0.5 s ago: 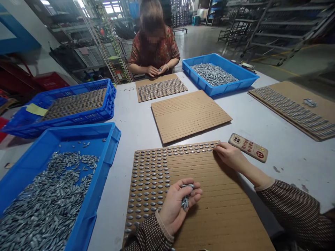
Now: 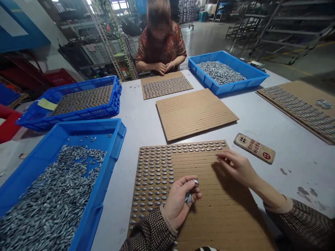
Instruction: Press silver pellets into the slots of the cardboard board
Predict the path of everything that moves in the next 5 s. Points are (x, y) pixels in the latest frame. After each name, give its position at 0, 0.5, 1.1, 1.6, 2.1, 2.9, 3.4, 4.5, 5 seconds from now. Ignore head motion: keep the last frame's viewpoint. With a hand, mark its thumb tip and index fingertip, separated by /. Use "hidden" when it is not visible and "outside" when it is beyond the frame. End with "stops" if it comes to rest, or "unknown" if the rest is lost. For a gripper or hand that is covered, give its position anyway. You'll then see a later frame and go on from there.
handful of silver pellets: (189, 197) (190, 195) (189, 198) (190, 199) (185, 195) (170, 190) (165, 187) (167, 192) (170, 190)
left hand: (196, 183)/(196, 179) (194, 181)/(196, 177) (195, 179)/(195, 182) (198, 184)/(196, 182) (192, 181)/(189, 180) (170, 173)/(175, 172) (164, 176)/(167, 171) (171, 176)/(171, 176) (169, 173)/(174, 173)
right hand: (220, 160)/(216, 158) (214, 175)/(207, 174) (229, 148)/(224, 149) (229, 148)/(224, 149) (203, 183)/(196, 179) (185, 172)/(180, 171) (177, 157)/(176, 160) (176, 167)/(174, 166) (183, 170)/(181, 168)

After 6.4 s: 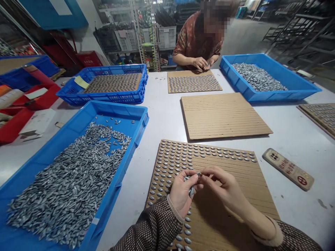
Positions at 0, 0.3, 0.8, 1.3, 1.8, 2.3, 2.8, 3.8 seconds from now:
handful of silver pellets: (192, 189) (196, 193) (193, 187) (195, 192) (195, 191) (198, 194) (199, 194) (197, 192)
left hand: (199, 175)/(195, 175) (200, 175)/(204, 176) (197, 177)/(198, 173) (200, 176)/(201, 175) (204, 178)/(199, 177) (204, 178)/(207, 181) (204, 179)/(205, 181) (207, 181)/(202, 178)
right hand: (206, 178)/(203, 176) (207, 182)/(200, 177) (212, 159)/(209, 160) (211, 158)/(209, 160) (210, 181)/(205, 177) (220, 185)/(212, 183) (220, 160)/(214, 161) (216, 175)/(212, 174)

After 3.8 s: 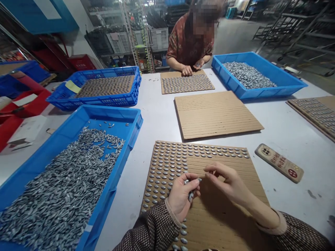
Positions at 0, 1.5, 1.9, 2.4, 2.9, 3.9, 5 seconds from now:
handful of silver pellets: (191, 192) (193, 193) (196, 196) (194, 195) (198, 196) (194, 191) (193, 193)
left hand: (201, 180)/(196, 178) (195, 180)/(199, 179) (202, 184)/(201, 181) (201, 181)/(197, 181) (198, 178)/(203, 182) (197, 179)/(200, 177) (198, 181)/(200, 178)
right hand: (209, 174)/(205, 173) (218, 158)/(214, 159) (218, 157)/(214, 159) (212, 182)/(209, 181) (213, 185)/(206, 183) (213, 187)/(206, 186) (215, 180)/(207, 173)

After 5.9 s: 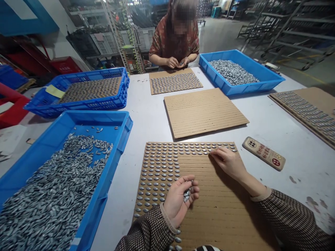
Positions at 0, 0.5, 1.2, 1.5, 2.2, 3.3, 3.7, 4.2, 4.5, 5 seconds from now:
handful of silver pellets: (187, 195) (189, 194) (197, 194) (196, 197) (196, 192) (202, 190) (201, 191) (205, 190) (209, 192) (207, 189)
left hand: (193, 183)/(193, 179) (194, 181)/(195, 179) (203, 182)/(202, 182) (203, 180)/(203, 178) (205, 182)/(203, 179) (206, 180)/(206, 179) (208, 181)/(209, 176) (215, 179)/(211, 180) (219, 178)/(215, 180) (212, 182)/(209, 176)
right hand: (214, 155)/(211, 156) (214, 154)/(210, 154) (213, 182)/(207, 183) (222, 155)/(219, 154) (221, 156)/(217, 155) (229, 155)/(221, 155) (230, 156)/(222, 155) (225, 185)/(215, 181) (226, 182)/(218, 180) (236, 155)/(230, 154)

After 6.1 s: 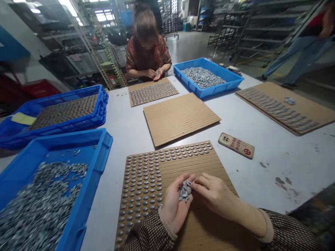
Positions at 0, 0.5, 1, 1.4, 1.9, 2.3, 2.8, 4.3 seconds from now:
handful of silver pellets: (185, 191) (176, 187) (167, 183) (181, 201) (182, 204) (174, 204) (158, 210) (155, 201)
silver oval pellet: (190, 184) (210, 175) (230, 166) (214, 152) (211, 151) (210, 153) stops
right hand: (198, 190)/(191, 190) (194, 189)/(194, 187) (215, 163)/(211, 163) (215, 152)/(212, 153) (214, 152)/(210, 153) (206, 164)/(202, 160) (174, 190)/(169, 192) (163, 188)/(160, 190)

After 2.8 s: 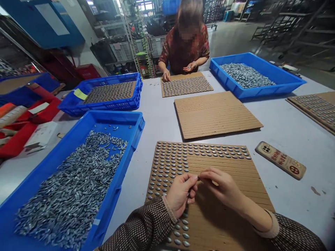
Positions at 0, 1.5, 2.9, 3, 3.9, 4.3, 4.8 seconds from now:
handful of silver pellets: (188, 193) (185, 184) (187, 182) (187, 181) (190, 181) (190, 176) (194, 181)
left hand: (198, 176)/(196, 180) (190, 176)/(191, 170) (189, 173)/(192, 170) (189, 173)/(192, 170) (198, 173)/(196, 173) (201, 174)/(197, 172) (197, 177)/(196, 175)
right hand: (206, 180)/(200, 180) (193, 176)/(189, 176) (200, 159)/(198, 162) (199, 159)/(198, 162) (204, 178)/(198, 175) (210, 180)/(203, 179) (206, 159)/(202, 160)

